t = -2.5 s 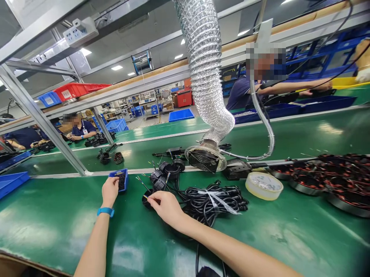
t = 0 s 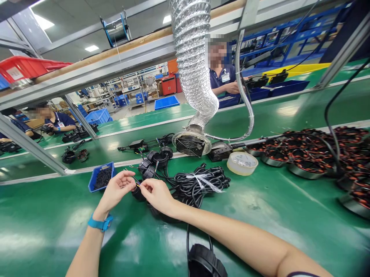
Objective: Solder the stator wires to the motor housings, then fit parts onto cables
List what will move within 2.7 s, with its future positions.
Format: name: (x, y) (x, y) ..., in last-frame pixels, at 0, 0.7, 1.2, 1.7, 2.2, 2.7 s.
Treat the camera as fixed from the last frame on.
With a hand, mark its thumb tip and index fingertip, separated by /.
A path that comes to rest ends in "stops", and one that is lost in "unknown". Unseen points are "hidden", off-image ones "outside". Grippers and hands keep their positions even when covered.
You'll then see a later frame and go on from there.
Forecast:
left hand: (135, 183)/(135, 175) (133, 177)/(131, 170) (137, 180)/(136, 174) (133, 176)/(130, 171) (135, 178)/(133, 172) (139, 185)/(138, 186)

